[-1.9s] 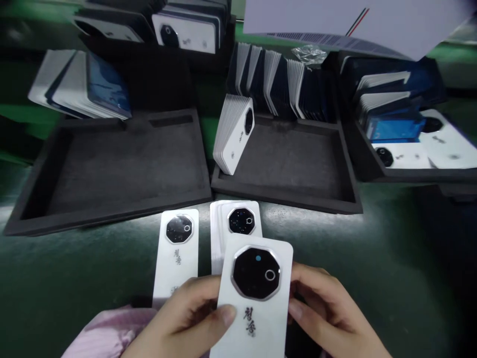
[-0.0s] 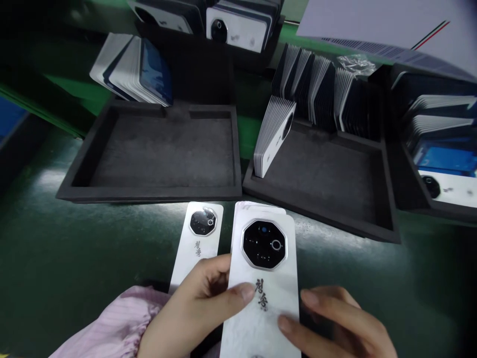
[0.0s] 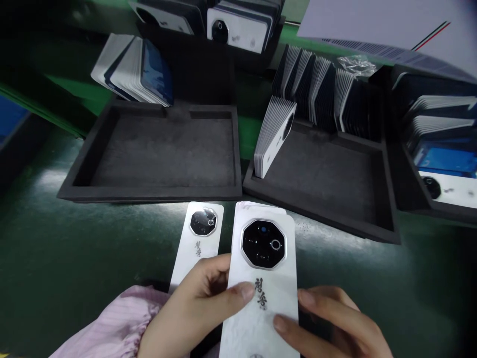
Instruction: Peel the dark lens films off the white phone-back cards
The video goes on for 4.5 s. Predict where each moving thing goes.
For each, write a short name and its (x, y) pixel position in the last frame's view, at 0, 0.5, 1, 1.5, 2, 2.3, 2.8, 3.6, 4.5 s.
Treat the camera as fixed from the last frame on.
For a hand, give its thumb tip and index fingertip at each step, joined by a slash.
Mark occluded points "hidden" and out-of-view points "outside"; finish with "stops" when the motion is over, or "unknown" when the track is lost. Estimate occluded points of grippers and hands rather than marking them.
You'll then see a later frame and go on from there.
white phone-back card: (262, 296) (254, 284) (257, 279) (264, 290) (272, 304) (272, 304) (273, 304) (193, 256) (197, 251)
white phone-back card: (268, 229) (268, 229) (268, 229) (268, 229) (268, 229) (268, 229) (268, 229) (269, 258) (298, 313)
dark translucent lens film: hidden hidden (312, 304) (306, 264) (282, 263) (282, 265) (283, 266) (193, 222) (208, 223)
dark translucent lens film: (270, 225) (270, 225) (270, 225) (270, 225) (270, 225) (270, 225) (270, 225) (270, 228) (306, 274)
left hand: (268, 285)/(276, 269) (246, 250)/(254, 250) (252, 259)/(257, 278) (263, 269)/(262, 294) (272, 283)/(285, 306) (273, 285)/(287, 305) (274, 287)/(294, 307) (196, 244)/(188, 224) (284, 285)/(271, 306)

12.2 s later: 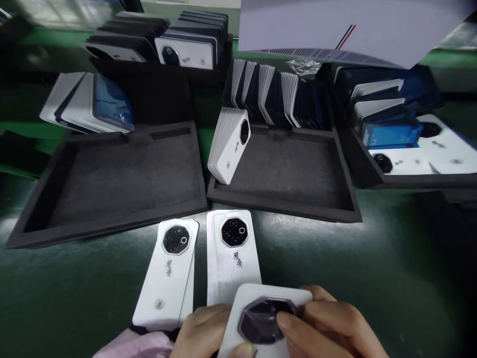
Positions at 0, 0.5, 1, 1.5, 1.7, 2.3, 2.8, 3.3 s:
white phone-back card: hidden hidden (259, 348) (260, 350) (258, 354) outside stops
dark translucent lens film: hidden hidden (265, 339) (266, 341) (267, 346) (262, 356) stops

